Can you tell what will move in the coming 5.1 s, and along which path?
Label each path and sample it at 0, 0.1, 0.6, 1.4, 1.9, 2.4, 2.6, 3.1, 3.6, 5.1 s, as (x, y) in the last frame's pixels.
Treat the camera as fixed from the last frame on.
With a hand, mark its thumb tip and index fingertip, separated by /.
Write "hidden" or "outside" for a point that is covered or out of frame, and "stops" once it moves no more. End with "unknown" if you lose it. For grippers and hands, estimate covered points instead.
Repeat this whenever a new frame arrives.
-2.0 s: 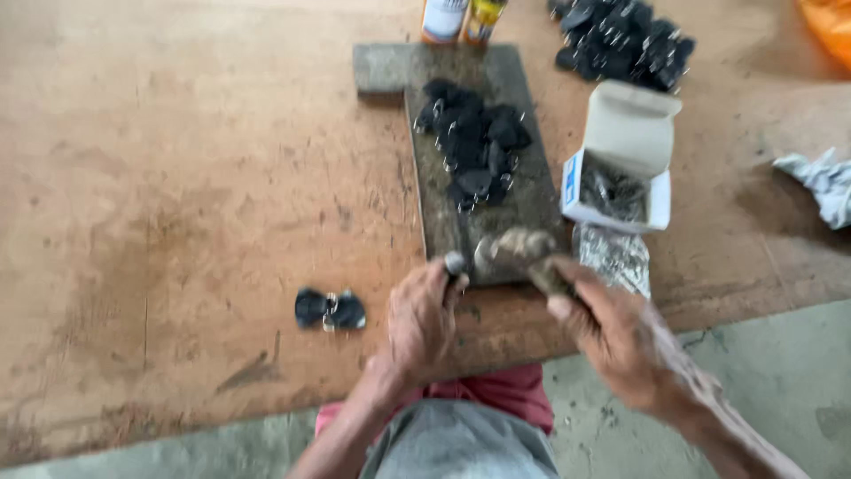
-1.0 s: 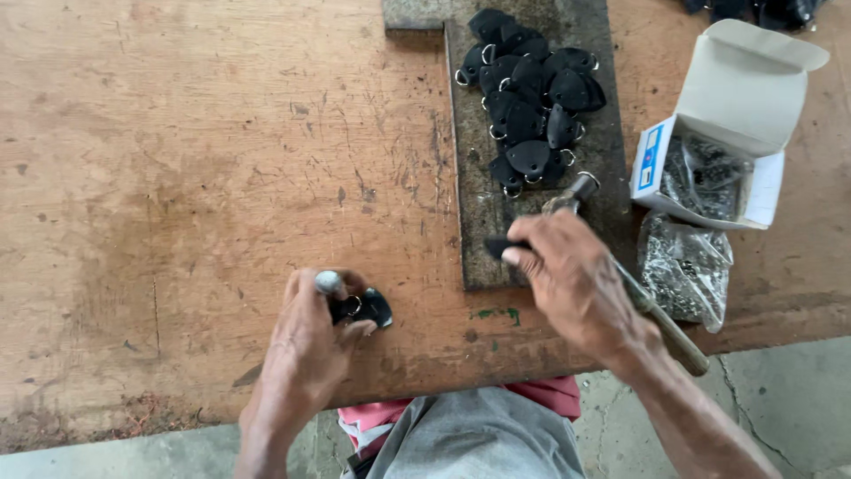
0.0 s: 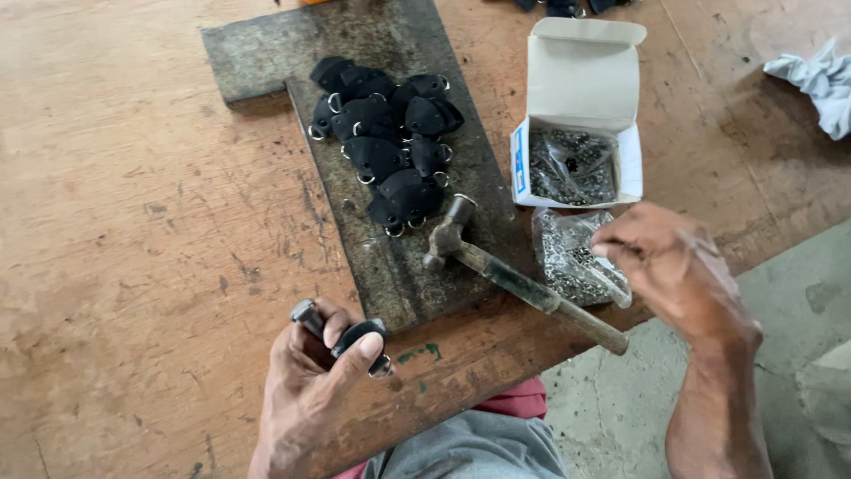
steel rivet punch: (314, 321) (332, 315) (389, 307) (442, 403) (435, 364) (410, 311) (404, 308) (386, 294) (379, 295) (363, 288)
black leather tab with D-ring: (360, 341) (370, 340) (441, 298) (483, 349) (468, 356) (482, 312) (468, 310) (458, 292) (455, 293) (430, 279)
left hand: (373, 338)/(343, 341) (382, 339)/(358, 340) (428, 329)/(417, 320) (464, 383)/(435, 371) (439, 356)/(437, 348) (458, 331)/(442, 323) (451, 325)/(437, 315) (435, 311)/(408, 307) (432, 312)/(412, 304) (418, 296)/(383, 301)
right hand: (596, 249)/(594, 245) (582, 262)/(582, 260) (580, 257)/(581, 247) (491, 338)/(486, 311) (477, 370)/(465, 316) (470, 329)/(481, 292) (487, 300)/(487, 276) (564, 175)/(563, 171) (565, 173)/(568, 166) (586, 145)/(589, 148)

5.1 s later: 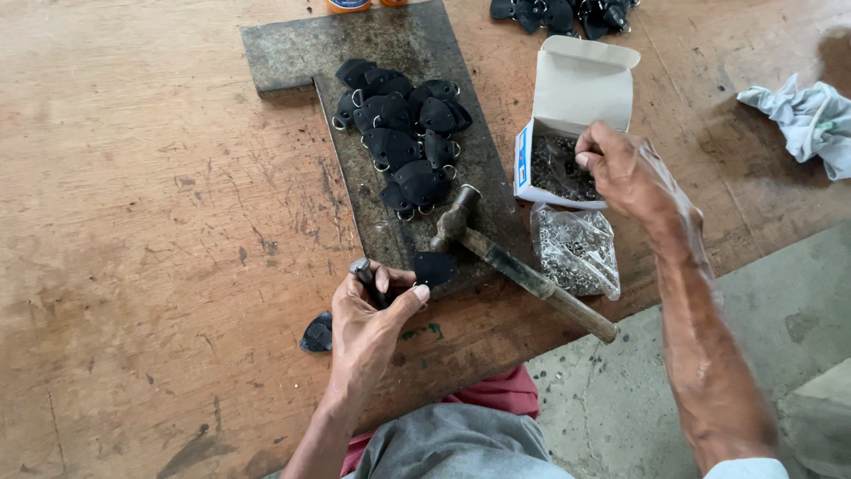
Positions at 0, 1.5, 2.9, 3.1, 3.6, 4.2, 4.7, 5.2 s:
ball-peen hammer: (520, 274) (520, 274) (520, 274) (520, 274) (520, 247) (681, 280) (535, 280) (526, 277)
steel rivet punch: (367, 278) (390, 282) (373, 284) (393, 271) (424, 277) (432, 278) (379, 271) (338, 317)
black leather tab with D-ring: (433, 269) (443, 272) (414, 294) (414, 292) (414, 292) (414, 292) (414, 292) (404, 307)
black leather tab with D-ring: (318, 334) (318, 334) (318, 334) (318, 334) (318, 334) (318, 334) (318, 334) (351, 339)
left hand: (420, 289)/(386, 291) (444, 293)/(409, 299) (402, 305)/(397, 287) (411, 288)/(404, 277) (415, 301)/(418, 270) (427, 291)/(424, 273) (398, 282)/(392, 273) (367, 318)/(365, 309)
right hand: (580, 160)/(583, 164) (454, 287)/(454, 249) (420, 283)/(409, 256) (433, 266)/(432, 238) (501, 249)/(514, 238) (647, 360)/(605, 319) (500, 272)/(498, 229) (434, 310)/(411, 291)

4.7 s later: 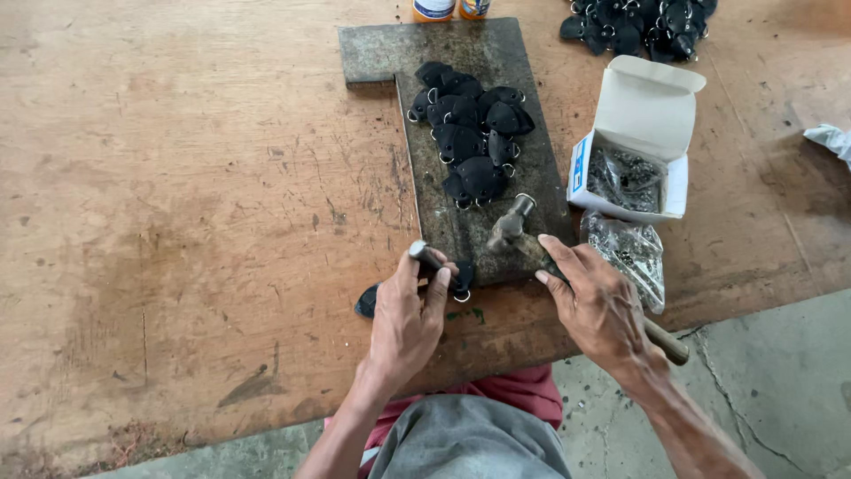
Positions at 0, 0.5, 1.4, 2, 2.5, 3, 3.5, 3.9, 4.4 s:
steel rivet punch: (427, 258) (381, 299) (442, 298) (430, 276) (433, 278) (428, 278) (424, 275) stops
black leather tab with D-ring: (460, 277) (449, 293) (474, 169) stops
black leather tab with D-ring: (368, 302) (394, 314) (488, 312) (504, 302) (509, 297) (510, 290) (506, 289) (503, 283) (501, 283)
left hand: (444, 271)/(439, 262) (408, 304)/(407, 295) (491, 356)/(472, 307) (473, 304)/(447, 299) (480, 309)/(447, 297) (481, 308)/(444, 297) (477, 307)/(440, 294) (477, 303)/(439, 291) (474, 300)/(437, 289)
right hand: (540, 277)/(543, 236) (472, 306)/(453, 283) (479, 339)/(466, 323) (566, 290)/(561, 275) (596, 279)/(597, 269) (599, 277)/(595, 269) (611, 266)/(610, 261) (603, 270)/(601, 259) (598, 273)/(597, 260)

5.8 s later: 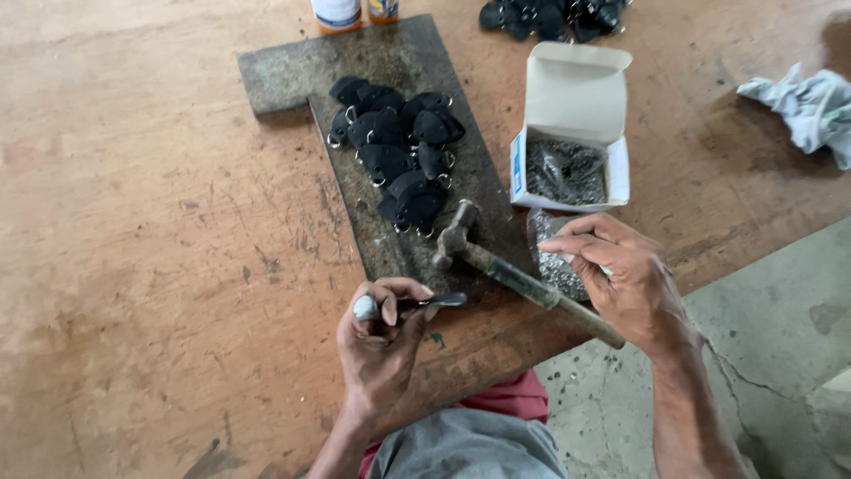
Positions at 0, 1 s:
steel rivet punch: (368, 313) (381, 326)
black leather tab with D-ring: (444, 301) (454, 315)
right hand: (560, 259)/(546, 250) (470, 333)/(455, 294)

